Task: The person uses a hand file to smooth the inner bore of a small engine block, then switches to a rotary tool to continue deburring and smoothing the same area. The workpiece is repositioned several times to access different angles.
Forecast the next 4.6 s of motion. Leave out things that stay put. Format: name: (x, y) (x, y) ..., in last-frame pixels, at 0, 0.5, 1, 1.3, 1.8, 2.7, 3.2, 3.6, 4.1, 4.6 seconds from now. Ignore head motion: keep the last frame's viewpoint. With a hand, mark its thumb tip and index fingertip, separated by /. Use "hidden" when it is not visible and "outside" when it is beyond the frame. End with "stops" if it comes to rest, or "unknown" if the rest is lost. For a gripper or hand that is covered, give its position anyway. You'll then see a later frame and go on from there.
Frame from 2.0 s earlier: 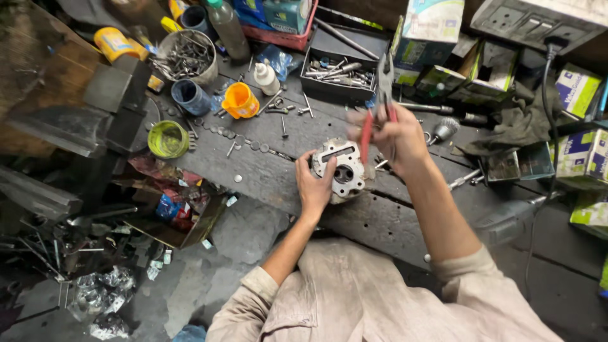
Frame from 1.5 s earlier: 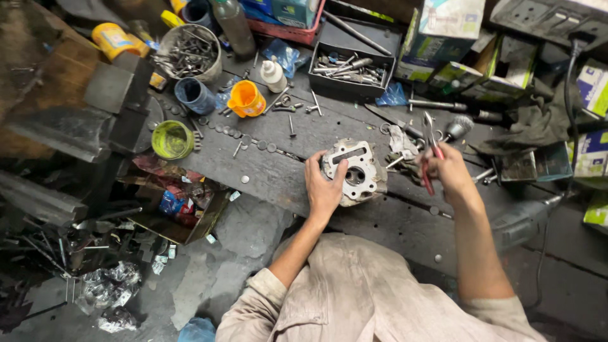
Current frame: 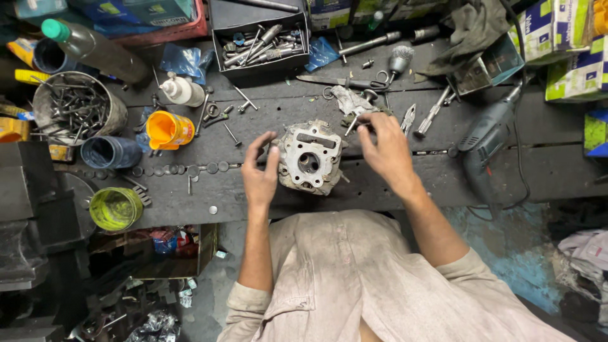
small metal engine block: (311, 158) (314, 161) (310, 163) (311, 162) (313, 161) (312, 161) (312, 151) (306, 147) (316, 131) (315, 135)
flat metal hand file with loop handle: (339, 82) (334, 78) (373, 149) (348, 191) (344, 192) (372, 163) (392, 126) (371, 153) (367, 141) (366, 133)
left hand: (275, 148)/(269, 134) (282, 150)/(277, 129) (278, 168)/(268, 153) (295, 150)/(289, 133) (298, 166)/(311, 142) (296, 159)/(300, 144) (272, 126)/(276, 113) (280, 157)/(262, 144) (295, 107)/(292, 91) (278, 124)/(272, 110)
right hand: (360, 128)/(362, 118) (340, 84)/(334, 61) (372, 161)/(366, 149) (348, 196)/(355, 191) (346, 194)/(353, 189) (359, 168)/(368, 163) (389, 127)/(395, 120) (364, 155)/(367, 146) (359, 137)/(363, 128) (357, 143)/(361, 136)

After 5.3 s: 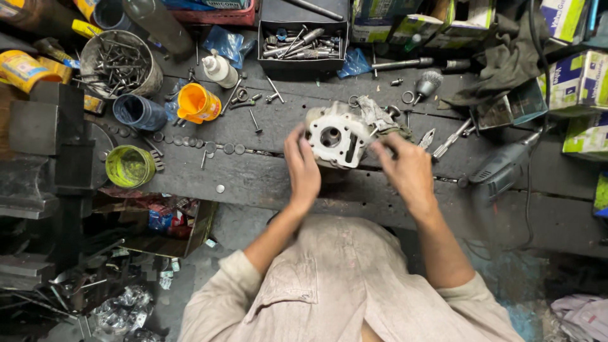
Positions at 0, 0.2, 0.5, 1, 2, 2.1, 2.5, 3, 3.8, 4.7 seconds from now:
small metal engine block: (336, 137) (331, 145) (332, 145) (330, 147) (328, 154) (331, 152) (329, 146) (331, 143) (334, 141) (324, 128)
flat metal hand file with loop handle: (387, 147) (368, 163) (372, 163) (373, 163) (386, 159) (384, 163) (389, 155) (379, 153) (375, 140) (372, 161)
left hand: (303, 141)/(300, 127) (291, 153)/(287, 144) (294, 117)/(296, 106) (326, 115)/(334, 102) (336, 118)/(332, 93) (317, 119)/(295, 96) (303, 141)/(298, 127) (308, 129)/(309, 117) (313, 120)/(318, 111) (328, 114)/(313, 85)
right hand: (370, 149)/(377, 146) (360, 167)/(368, 162) (362, 161)/(372, 157) (366, 164)/(370, 154) (382, 165)/(389, 155) (380, 168)/(386, 159) (381, 157)/(386, 147) (369, 145)/(374, 136) (371, 150)/(374, 140) (363, 161)/(362, 151)

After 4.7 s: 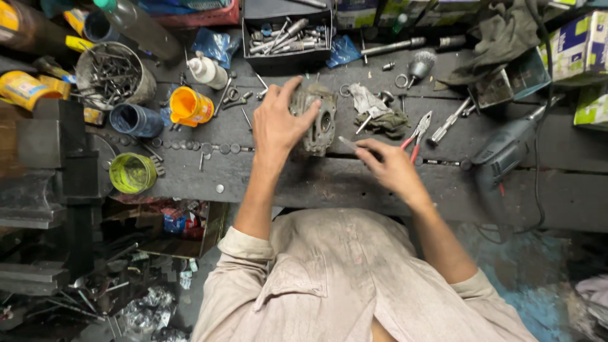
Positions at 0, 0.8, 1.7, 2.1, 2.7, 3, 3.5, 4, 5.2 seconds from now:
flat metal hand file with loop handle: (367, 152) (371, 136) (377, 137) (380, 135) (383, 133) (376, 137) (380, 142) (386, 131) (387, 120)
left hand: (317, 108)/(299, 80) (328, 109)/(330, 89) (326, 109)/(329, 89) (328, 108)/(330, 88) (329, 106)/(330, 86) (328, 105)/(330, 85) (329, 107)/(331, 87) (326, 97)/(328, 76) (325, 86)/(324, 66)
right hand: (357, 152)/(356, 142) (349, 132)/(353, 131) (344, 134)/(352, 133) (345, 134)/(354, 137) (344, 128)/(355, 127) (346, 131)/(354, 132) (354, 130)/(361, 129) (355, 125)/(360, 121) (350, 115)/(358, 112)

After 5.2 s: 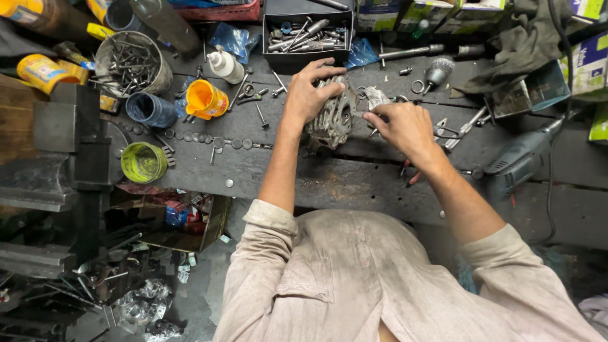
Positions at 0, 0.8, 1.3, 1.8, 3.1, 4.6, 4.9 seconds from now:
flat metal hand file with loop handle: (401, 124) (400, 127) (401, 125) (400, 129) (393, 145) (400, 130) (400, 132)
right hand: (364, 118)/(373, 115) (362, 119)/(373, 118) (361, 117)/(373, 118) (358, 118)/(374, 122) (355, 123)/(365, 130) stops

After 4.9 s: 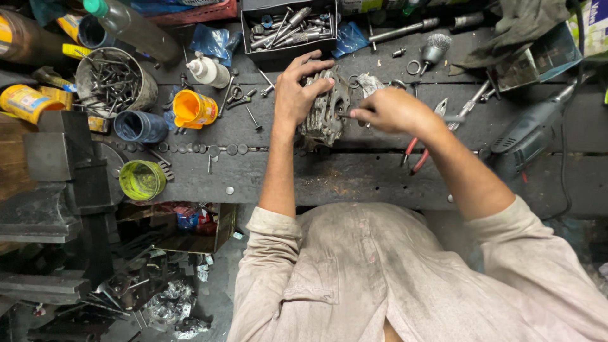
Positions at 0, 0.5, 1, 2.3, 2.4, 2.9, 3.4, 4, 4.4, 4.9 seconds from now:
small metal engine block: (323, 109) (323, 110) (322, 109) (308, 120) (308, 119) (310, 117) (311, 117) (314, 117) (314, 128) (315, 127)
flat metal hand file with loop handle: (399, 117) (401, 103) (401, 120) (362, 108) (363, 100) (364, 95) (368, 87) (369, 95) (368, 108) (367, 100)
left hand: (329, 82)/(329, 62) (328, 82)/(329, 62) (328, 80)/(328, 59) (281, 102)/(288, 91) (282, 103)/(289, 93) (284, 98)/(291, 89) (285, 98)/(292, 88) (289, 102)/(292, 89) (300, 89)/(300, 77) (302, 87)/(303, 81)
right hand: (352, 114)/(362, 114) (351, 113)/(360, 109) (348, 114)/(357, 114) (326, 118)/(330, 113) (325, 117)/(332, 113) (326, 111)/(329, 108) (321, 112)/(333, 106) (331, 114)/(332, 111) (327, 126)/(331, 119) (327, 119)/(329, 118)

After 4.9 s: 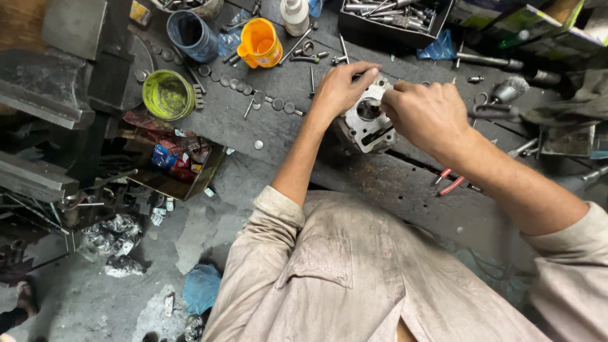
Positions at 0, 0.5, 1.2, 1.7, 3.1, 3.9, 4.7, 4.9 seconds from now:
small metal engine block: (368, 116) (365, 114) (365, 115) (367, 123) (363, 127) (370, 109) (379, 109) (384, 110)
flat metal hand file with loop handle: (442, 111) (433, 113) (438, 99) (429, 145) (454, 146) (431, 142) (450, 141) (452, 135)
left hand: (376, 71)/(376, 66) (377, 71)/(377, 64) (374, 71)/(375, 65) (338, 100)/(343, 89) (344, 126)/(326, 106) (372, 91)/(377, 65) (378, 90)/(375, 56) (377, 91)/(381, 64)
right hand: (391, 113)/(392, 113) (394, 108)/(393, 106) (383, 110)/(386, 107) (380, 130)/(389, 127) (416, 131)/(420, 123) (389, 127)/(394, 124) (404, 128)/(412, 131) (407, 124)/(413, 125)

